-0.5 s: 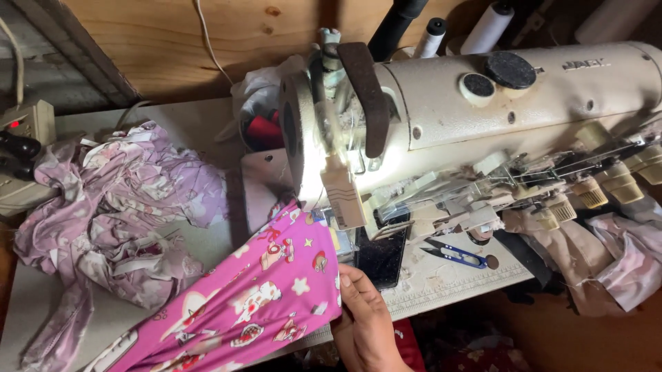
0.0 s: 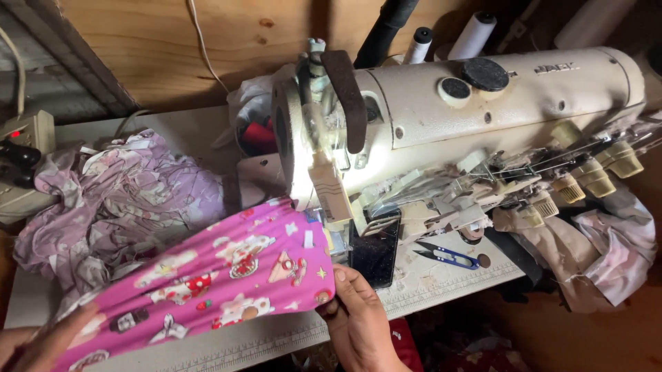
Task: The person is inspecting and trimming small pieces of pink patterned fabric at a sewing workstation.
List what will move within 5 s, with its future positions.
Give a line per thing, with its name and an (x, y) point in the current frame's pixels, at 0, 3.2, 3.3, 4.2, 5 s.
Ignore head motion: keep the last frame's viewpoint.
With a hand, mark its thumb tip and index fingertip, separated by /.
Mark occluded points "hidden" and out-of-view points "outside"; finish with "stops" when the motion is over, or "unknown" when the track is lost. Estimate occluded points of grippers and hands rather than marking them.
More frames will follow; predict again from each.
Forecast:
magenta cartoon-print garment: (217, 281) (209, 275) (208, 275) (205, 276) (160, 321)
blue thread snips: (450, 256) (450, 256) (450, 256) (450, 256) (463, 260)
left hand: (93, 369)/(89, 296) (294, 208)/(293, 206) (296, 212)/(292, 204) (291, 196)/(289, 193) (229, 277)/(218, 277)
right hand: (339, 274)/(330, 270) (641, 155)/(633, 146) (641, 98)/(616, 92) outside/(627, 70) (458, 263)/(464, 249)

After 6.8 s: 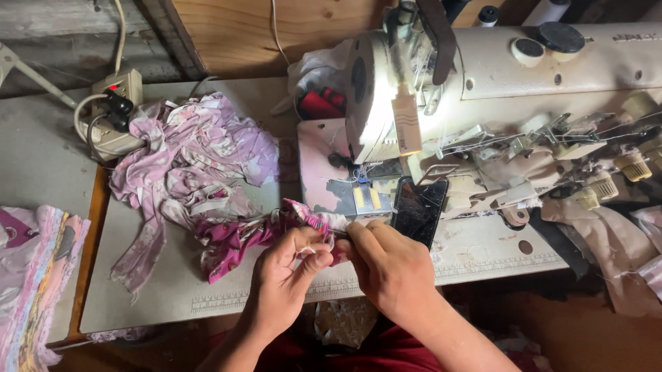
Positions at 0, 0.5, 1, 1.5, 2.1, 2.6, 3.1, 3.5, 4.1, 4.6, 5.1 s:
light pink patterned garment: (197, 186) (197, 186) (197, 186) (191, 195) (109, 190) (161, 237) (257, 246) (253, 242) (256, 254) stops
blue thread snips: (343, 236) (394, 280) (511, 234) stops
left hand: (326, 258)/(325, 249) (328, 275)/(319, 279) (380, 327)/(377, 327) (162, 152)/(160, 151) outside (53, 132)/(12, 112) (363, 278)/(357, 269) (373, 274)/(361, 278) (307, 317)/(311, 333) (326, 349)/(323, 328) (313, 334)/(316, 317)
right hand: (343, 240)/(349, 235) (389, 274)/(392, 261) unknown

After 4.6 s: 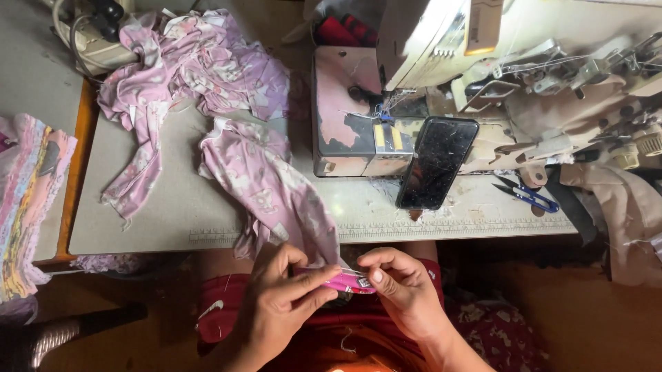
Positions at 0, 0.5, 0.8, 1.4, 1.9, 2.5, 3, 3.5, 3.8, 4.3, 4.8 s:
light pink patterned garment: (267, 191) (267, 185) (267, 185) (268, 185) (268, 185) (271, 185) (270, 187) (235, 155) (264, 141) (258, 136) (254, 132)
left hand: (334, 288)/(336, 265) (321, 273)/(328, 254) (331, 278)/(331, 258) (325, 275)/(332, 257) (329, 279)/(331, 260) (322, 270)/(329, 261) (318, 273)/(319, 264) (339, 134)/(335, 141) (367, 102)/(359, 106) (357, 102)/(350, 103) (361, 97)/(357, 93)
right hand: (373, 272)/(363, 262) (355, 302)/(351, 287) (348, 291)/(350, 269) (348, 299)/(351, 274) (358, 286)/(355, 267) (366, 284)/(362, 265) (363, 283)/(363, 263) (355, 193)/(357, 228) (373, 162)/(364, 172) (379, 168)/(372, 175) (384, 163)/(373, 188)

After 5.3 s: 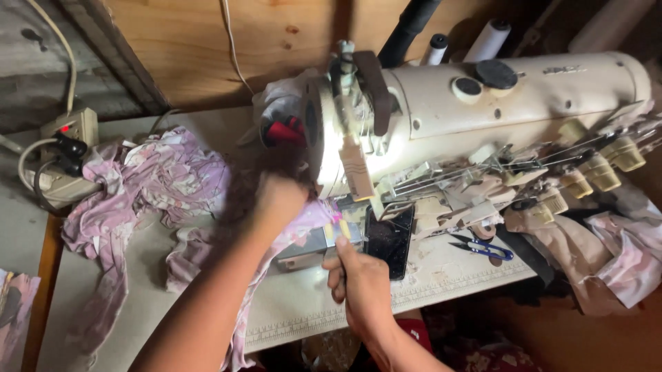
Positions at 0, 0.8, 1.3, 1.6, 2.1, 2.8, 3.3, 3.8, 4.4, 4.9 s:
light pink patterned garment: (248, 258) (256, 242) (217, 264) (248, 250) (227, 258) (222, 261) (218, 264) (223, 259) (224, 251) (221, 264)
left hand: (310, 174)/(296, 176) (310, 188)/(310, 188) (323, 211)/(320, 217) (237, 271)/(230, 247) (332, 239)/(339, 235) (322, 222)/(318, 227) (323, 227)/(319, 229) (321, 227)/(320, 219) (328, 259)/(327, 260) (316, 242)/(313, 249)
right hand: (340, 238)/(325, 271) (316, 303)/(313, 322) (329, 227)/(318, 225) (326, 257)/(333, 267) (329, 264)/(329, 268) (329, 247)/(337, 264) (331, 266)/(331, 275) (332, 272)/(333, 283) (329, 266)/(323, 261) (333, 279)/(332, 275)

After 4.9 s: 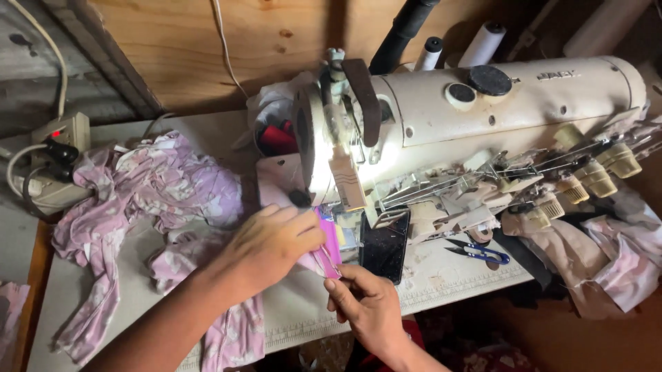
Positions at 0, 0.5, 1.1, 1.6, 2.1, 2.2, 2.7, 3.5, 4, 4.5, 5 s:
light pink patterned garment: (212, 269) (221, 261) (216, 261) (214, 268) (210, 260) (212, 258) (240, 299) (197, 273) (203, 277) (216, 296) (230, 318)
blue thread snips: (479, 252) (479, 252) (479, 252) (479, 252) (479, 252) (479, 252) (469, 238) (297, 227) (335, 241) (352, 305) (350, 356)
left hand: (309, 244)/(306, 251) (319, 243)/(314, 261) (309, 244)/(314, 247) (279, 189)/(294, 193) (321, 186)/(303, 205) (316, 182)/(299, 192) (236, 250)/(224, 226) (267, 247)/(262, 255) (270, 293)/(273, 274) (298, 309)/(294, 309) (312, 351)/(309, 349)
right hand: (327, 282)/(326, 277) (321, 269)/(319, 262) (333, 261)/(329, 249) (432, 271)/(429, 242) (560, 237)/(549, 231) (474, 271)/(469, 261) (483, 259)/(471, 240) (295, 238)/(311, 240) (304, 253)/(303, 266) (336, 318)/(345, 277) (327, 354)/(342, 327)

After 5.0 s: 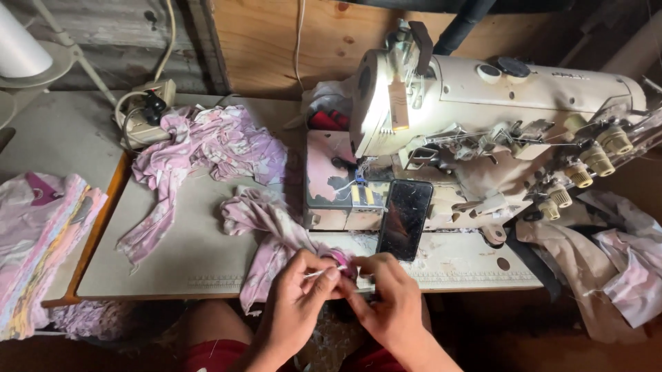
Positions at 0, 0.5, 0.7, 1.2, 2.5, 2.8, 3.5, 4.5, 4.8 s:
light pink patterned garment: (271, 232) (271, 235) (268, 231) (268, 233) (268, 243) (219, 245) (226, 234) stops
blue thread snips: (364, 284) (367, 276) (380, 278) (354, 267) (461, 252) (461, 252) (459, 244) (463, 249) (468, 242)
left hand: (334, 271)/(330, 274) (341, 273)/(344, 263) (333, 250)/(337, 248) (315, 242)/(318, 250) (257, 255)/(267, 242) (187, 223)/(214, 191) (351, 262)/(351, 262) (357, 278)/(352, 278) (367, 287)/(361, 288)
right hand: (344, 283)/(360, 263) (345, 275)/(342, 288) (357, 267)/(357, 263) (343, 259)/(353, 248) (362, 348)/(355, 330) (330, 343)/(323, 317) (464, 251)/(465, 244) (456, 255)/(459, 237) (372, 303)/(373, 285)

